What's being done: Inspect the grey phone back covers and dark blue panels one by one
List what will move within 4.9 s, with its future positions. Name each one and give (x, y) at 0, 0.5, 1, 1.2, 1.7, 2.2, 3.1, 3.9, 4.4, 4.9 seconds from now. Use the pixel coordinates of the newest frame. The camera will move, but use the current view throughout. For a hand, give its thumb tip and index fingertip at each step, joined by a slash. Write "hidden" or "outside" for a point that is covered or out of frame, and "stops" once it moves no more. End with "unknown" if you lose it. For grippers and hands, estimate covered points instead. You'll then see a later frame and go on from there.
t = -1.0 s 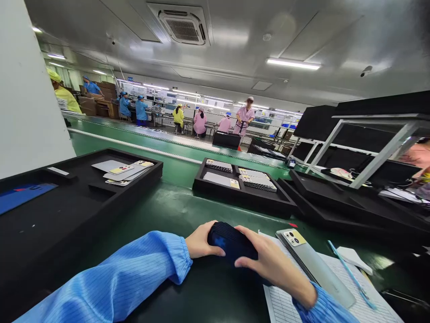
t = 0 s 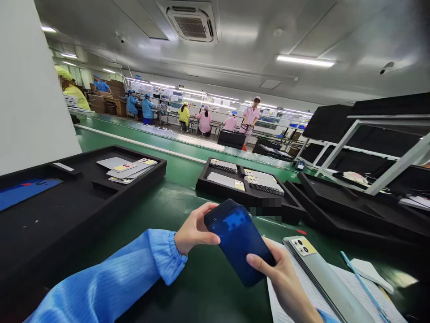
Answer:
stack of grey phone back covers with dark blue inner faces: (239, 242) (224, 264) (238, 260) (232, 258) (234, 258) (233, 259) (229, 260) (213, 287) (212, 313) (250, 269)
left hand: (224, 242)/(226, 214) (227, 245)/(234, 247) unknown
right hand: (246, 252)/(247, 254) (224, 276)/(227, 248) (223, 292)/(222, 246) (229, 290)/(219, 249) (233, 290)/(220, 249) (234, 297)/(220, 251) (228, 296)/(218, 255) outside/(228, 257) (220, 322)/(211, 269) (228, 292)/(237, 240)

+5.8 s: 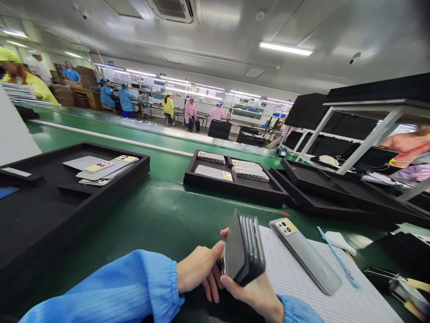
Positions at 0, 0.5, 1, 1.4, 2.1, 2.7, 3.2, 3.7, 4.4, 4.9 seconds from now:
stack of grey phone back covers with dark blue inner faces: (242, 249) (231, 259) (240, 269) (237, 245) (222, 213) (224, 197) (221, 153) (211, 161) stops
right hand: (222, 275)/(228, 233) (213, 288)/(217, 235) (219, 295)/(238, 220) (246, 272)/(246, 216) (235, 224)/(225, 197) (248, 207)/(235, 185) (228, 158)/(228, 155) (218, 162)/(218, 160) (251, 161)/(250, 161) unknown

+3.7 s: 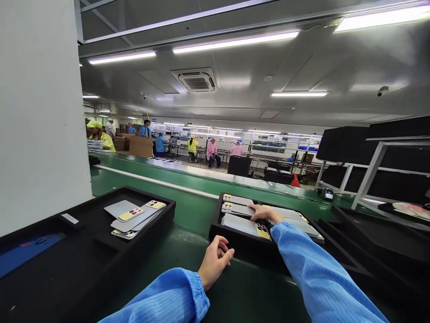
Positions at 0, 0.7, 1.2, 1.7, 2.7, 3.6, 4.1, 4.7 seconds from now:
stack of grey phone back covers with yellow camera stickers: (301, 229) (301, 229) (301, 229) (301, 229) (295, 226) (288, 262) (279, 311) outside
left hand: (234, 249)/(229, 245) (232, 248)/(228, 245) (232, 249)/(231, 246) (232, 249)/(231, 246) (233, 250)/(232, 249) (232, 249)/(232, 250) (236, 280)/(277, 311) (260, 314)/(246, 287)
right hand: (248, 210)/(247, 207) (291, 212)/(290, 211) unknown

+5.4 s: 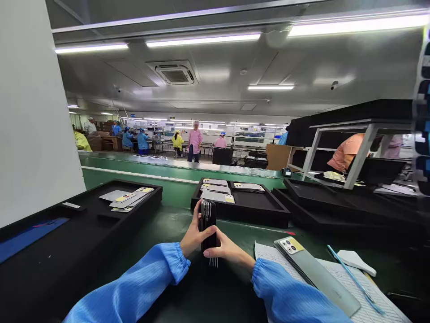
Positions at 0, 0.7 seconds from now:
left hand: (215, 223)/(200, 199) (201, 220)/(210, 230)
right hand: (204, 254)/(200, 226) (213, 242)/(204, 231)

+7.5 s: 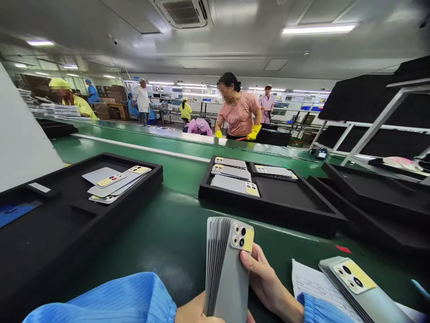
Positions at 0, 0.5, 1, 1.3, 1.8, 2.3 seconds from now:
right hand: (242, 254)/(233, 245) (241, 251)/(233, 255) (241, 258)/(235, 256) (241, 256)/(237, 261) (240, 257)/(232, 257) (238, 260)/(230, 259)

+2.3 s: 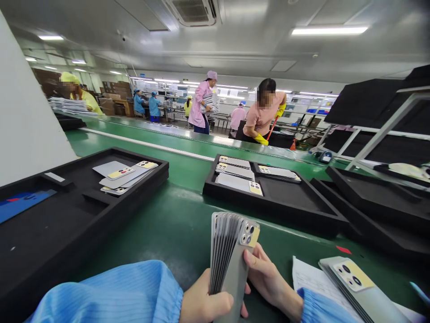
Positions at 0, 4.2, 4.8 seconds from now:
stack of grey phone back covers with yellow camera stickers: (230, 265) (244, 298) (231, 290)
left hand: (241, 304)/(248, 295) outside/(244, 311) (225, 255)/(246, 281)
right hand: (243, 252)/(235, 251) (283, 289)/(244, 241) (251, 246)/(236, 235)

